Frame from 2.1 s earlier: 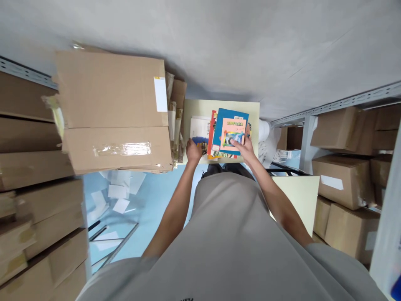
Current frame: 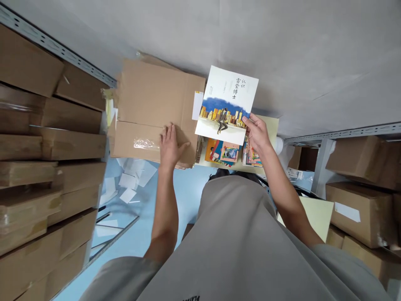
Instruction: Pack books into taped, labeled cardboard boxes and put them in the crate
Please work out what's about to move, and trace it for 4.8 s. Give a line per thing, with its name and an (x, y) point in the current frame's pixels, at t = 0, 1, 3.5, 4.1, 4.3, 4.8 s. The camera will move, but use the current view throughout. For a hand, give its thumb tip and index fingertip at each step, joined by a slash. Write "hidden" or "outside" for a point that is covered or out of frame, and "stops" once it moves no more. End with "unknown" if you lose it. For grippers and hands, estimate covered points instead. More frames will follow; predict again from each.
orange book with children on the cover: (211, 150) (211, 150) (225, 139) (205, 105) (199, 106) (199, 111)
white book with blue city picture: (226, 105) (200, 111) hidden (226, 146) stops
left hand: (192, 140)/(175, 123) (182, 148)/(173, 133) (211, 129)/(215, 135) (166, 130)/(160, 120) (169, 139)/(167, 128) (178, 139)/(175, 131)
right hand: (241, 116)/(238, 112) (211, 113)/(211, 114) unknown

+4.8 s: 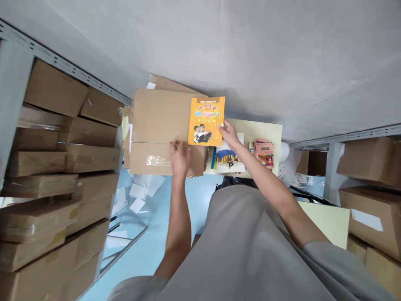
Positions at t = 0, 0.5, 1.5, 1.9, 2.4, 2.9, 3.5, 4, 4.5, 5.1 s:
orange book with children on the cover: (206, 121) (282, 159) (344, 281) (350, 279) (354, 269) (366, 289) (365, 276) (358, 282) (358, 268) (355, 280)
left hand: (187, 148)/(184, 141) (271, 158)/(266, 161) (362, 300)/(340, 277) outside/(347, 278) (367, 300)/(351, 281) outside/(363, 282) outside/(363, 293) (381, 299)/(356, 276) (367, 297)/(355, 284) (372, 298)/(348, 274)
right hand: (215, 122)/(215, 121) (299, 174)/(291, 166) outside/(353, 299) outside/(357, 291) outside/(360, 283) outside outside/(370, 282) outside outside/(361, 279) outside/(369, 296)

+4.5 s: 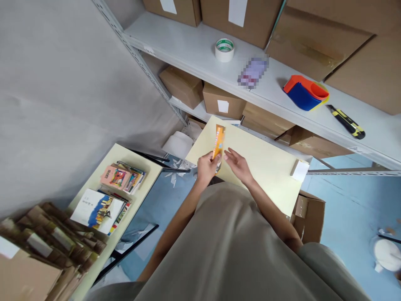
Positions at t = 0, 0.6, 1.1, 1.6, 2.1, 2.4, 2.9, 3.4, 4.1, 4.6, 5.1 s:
orange book with children on the cover: (219, 145) (224, 153) (226, 147) (219, 147) (224, 163) (222, 150) (215, 153) (220, 158) (222, 142) (220, 140) (219, 136)
left hand: (225, 156)/(222, 157) (213, 158)/(215, 158) (225, 164)/(224, 154) (212, 159)/(210, 153) (210, 159)/(204, 161) (206, 162)/(198, 156) (203, 161)/(201, 164) (201, 159)/(208, 159) (207, 144)/(210, 140) (192, 146)/(195, 145) (184, 148)/(185, 147)
right hand: (223, 156)/(224, 149) (236, 153)/(232, 150) (223, 154)/(223, 154) (231, 154)/(230, 149) (233, 162)/(236, 158) (236, 156)/(234, 146) (234, 155)/(233, 156) (239, 151)/(235, 155) (229, 142)/(231, 146) (222, 137)/(227, 138) (191, 136)/(193, 136)

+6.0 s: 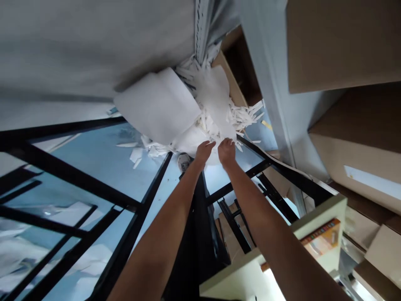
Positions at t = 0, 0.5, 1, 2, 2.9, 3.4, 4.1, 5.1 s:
white translucent foam wrapping sheet: (214, 113) (214, 135) (206, 155) (292, 117) hidden hidden (297, 275) (264, 240)
left hand: (215, 142)/(212, 142) (201, 145)/(199, 158) (158, 221)/(169, 233) outside unknown
right hand: (221, 146)/(221, 140) (203, 181)/(198, 177) (203, 231)/(209, 207) unknown

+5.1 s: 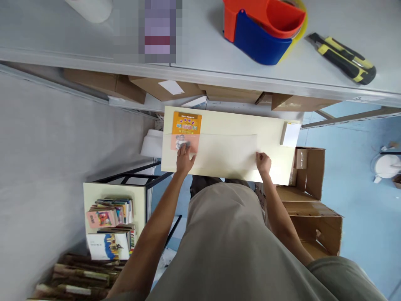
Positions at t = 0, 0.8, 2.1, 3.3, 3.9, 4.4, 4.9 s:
orange book with children on the cover: (186, 132) (186, 132) (186, 132) (186, 132) (188, 132) (188, 129) (210, 121)
white translucent foam wrapping sheet: (216, 153) (212, 153) (208, 153) (217, 153) (213, 154) (216, 154) (220, 147)
left hand: (195, 155)/(191, 147) (186, 152)/(188, 153) (167, 145)/(159, 141) (187, 149)/(183, 144) (182, 131)/(176, 126) (181, 128)/(177, 125) (207, 128)/(204, 123)
right hand: (257, 152)/(257, 158) (192, 152)/(197, 153) (240, 148)/(243, 148) (241, 154)/(240, 155) (193, 152)/(197, 152) (191, 153)/(194, 153) (243, 156)/(242, 150)

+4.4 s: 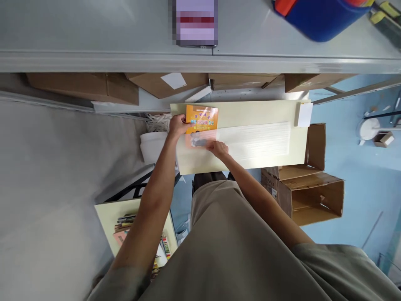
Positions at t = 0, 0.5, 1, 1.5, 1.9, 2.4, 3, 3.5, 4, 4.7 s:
orange book with children on the cover: (201, 125) (241, 112) (262, 129) (259, 130) stops
white translucent foam wrapping sheet: (233, 146) (235, 139) (234, 138) (227, 138) (228, 138) (231, 139) (232, 139) (232, 141) (226, 140) (224, 135)
left hand: (193, 125)/(188, 123) (236, 120)/(232, 115) (260, 124)/(251, 126) (252, 126)/(248, 126) (253, 125)/(247, 126) (255, 127)/(249, 126) (255, 127)/(250, 127) (251, 137)/(249, 132) (264, 135)/(250, 128) (276, 149)/(274, 138)
right hand: (207, 149)/(209, 149) (260, 143)/(257, 137) (282, 131)/(272, 135) (280, 132)/(281, 134) (284, 136)/(284, 140) (285, 137)/(283, 141) (283, 140)/(279, 142) (275, 140)/(271, 142) (270, 141)/(267, 141) (270, 125)/(277, 133)

